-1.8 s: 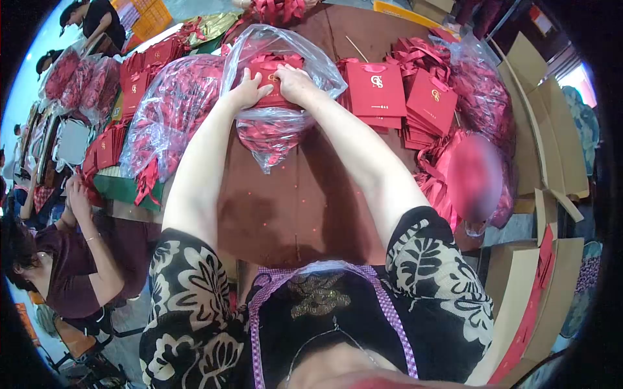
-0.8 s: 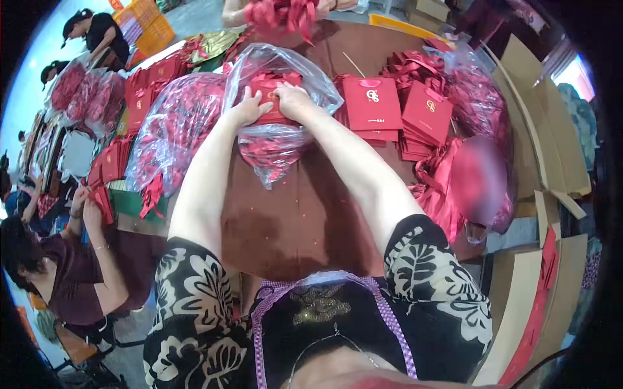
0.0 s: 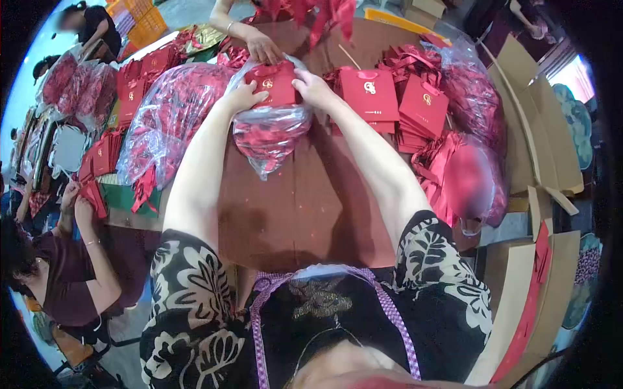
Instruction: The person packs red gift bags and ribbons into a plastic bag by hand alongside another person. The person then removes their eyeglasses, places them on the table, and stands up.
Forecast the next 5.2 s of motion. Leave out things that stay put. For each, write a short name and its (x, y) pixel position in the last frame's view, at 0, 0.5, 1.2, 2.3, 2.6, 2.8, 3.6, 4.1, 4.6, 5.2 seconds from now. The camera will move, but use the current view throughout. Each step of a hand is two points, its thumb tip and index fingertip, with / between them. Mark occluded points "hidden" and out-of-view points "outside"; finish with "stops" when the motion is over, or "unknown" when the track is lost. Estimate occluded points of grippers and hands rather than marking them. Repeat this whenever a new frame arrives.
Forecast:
stack of red gift bags with ribbon handles: (316, 12) (316, 12) (265, 95) (277, 97) (272, 93) stops
left hand: (267, 95)/(253, 83) (261, 95)/(254, 76) (239, 121)/(240, 110) (264, 64)/(265, 69) (262, 79)/(268, 76) (267, 79)/(269, 77) (275, 91)/(268, 88) (272, 89)/(266, 83) stops
right hand: (292, 80)/(295, 70) (303, 9)/(296, 7) (265, 81)/(263, 84) (266, 92)/(263, 88) (263, 90)/(264, 88) (268, 86)/(268, 85) unknown

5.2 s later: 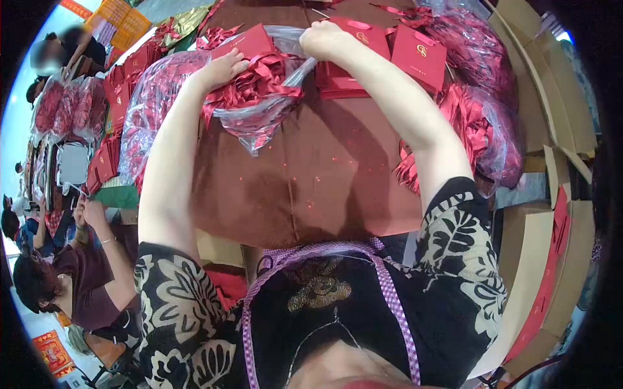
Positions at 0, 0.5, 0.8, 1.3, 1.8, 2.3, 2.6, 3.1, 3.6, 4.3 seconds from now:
left hand: (245, 66)/(240, 54) (244, 66)/(248, 60) (248, 73)/(247, 60) (247, 69)/(245, 55) (248, 72)/(249, 62) (250, 67)/(249, 59) (248, 70)/(253, 59) (248, 57)/(249, 56) (227, 37)/(238, 48) (242, 68)/(244, 56)
right hand: (314, 51)/(316, 50) (254, 50)/(254, 37) (261, 31)/(264, 29) (248, 11)/(247, 14) (233, 35)/(237, 32) (226, 47)/(222, 44) (256, 64)/(264, 61) (256, 67)/(259, 61) (258, 86)/(254, 52) (252, 68)/(263, 62)

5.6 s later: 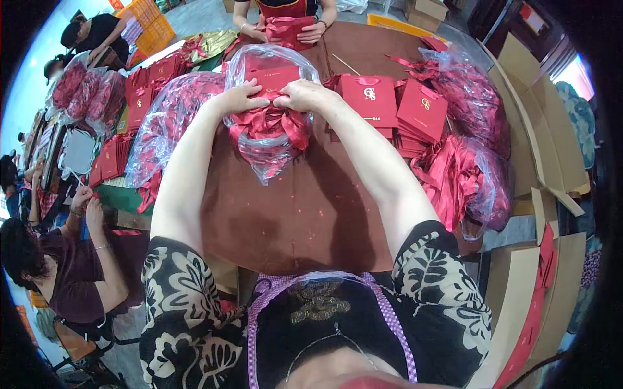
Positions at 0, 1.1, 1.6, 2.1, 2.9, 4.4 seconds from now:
right hand: (277, 103)/(286, 99) (277, 102)/(285, 97) (277, 102)/(286, 98) (278, 103)/(286, 98) (277, 103)/(285, 96) (282, 94)/(282, 86)

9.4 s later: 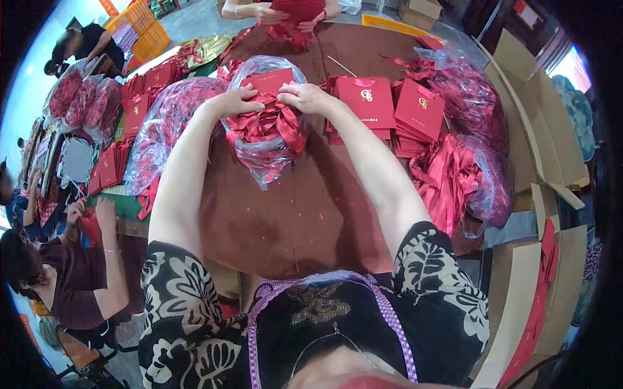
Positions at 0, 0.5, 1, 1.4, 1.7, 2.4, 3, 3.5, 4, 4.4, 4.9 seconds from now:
stack of red gift bags with ribbon handles: (296, 14) (296, 14) (269, 76) (266, 84) (263, 87) (268, 89) (266, 90) (263, 93) (267, 91) stops
left hand: (262, 109)/(254, 92) (260, 108)/(251, 91) (265, 110)/(259, 82) (252, 112)/(237, 92) (217, 83)/(217, 80) (262, 83)/(266, 76) (262, 91)/(263, 72) stops
right hand: (280, 99)/(281, 91) (319, 59)/(312, 58) (262, 69)/(253, 64) (255, 83)/(247, 78) (254, 90)/(246, 83) (271, 85)/(268, 80) (270, 91)/(268, 90) (270, 91)/(266, 86) (271, 90)/(268, 84) (271, 88)/(267, 83) (306, 64)/(307, 58)

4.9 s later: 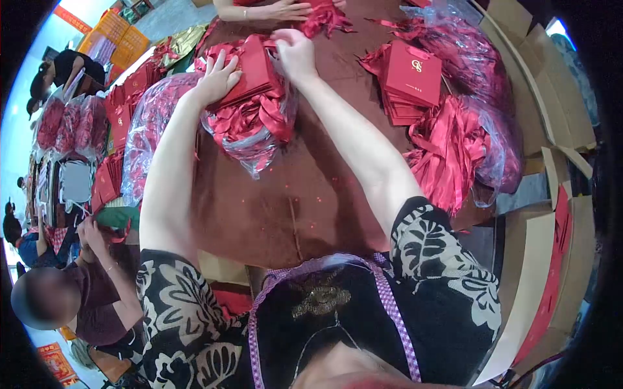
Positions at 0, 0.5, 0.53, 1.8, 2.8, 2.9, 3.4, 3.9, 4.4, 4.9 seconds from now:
left hand: (237, 75)/(235, 59) (239, 76)/(240, 65) (239, 76)/(240, 64) (245, 77)/(243, 60) (235, 76)/(212, 52) (233, 81)/(213, 54) (235, 73)/(218, 54) stops
right hand: (275, 40)/(276, 33) (282, 58)/(280, 59) (284, 50)/(282, 52) (258, 22)/(257, 17) (251, 69)/(260, 39) (242, 73)/(255, 48) (245, 65)/(252, 60) (249, 68)/(250, 63) (260, 96)/(246, 94) (269, 113)/(268, 108)

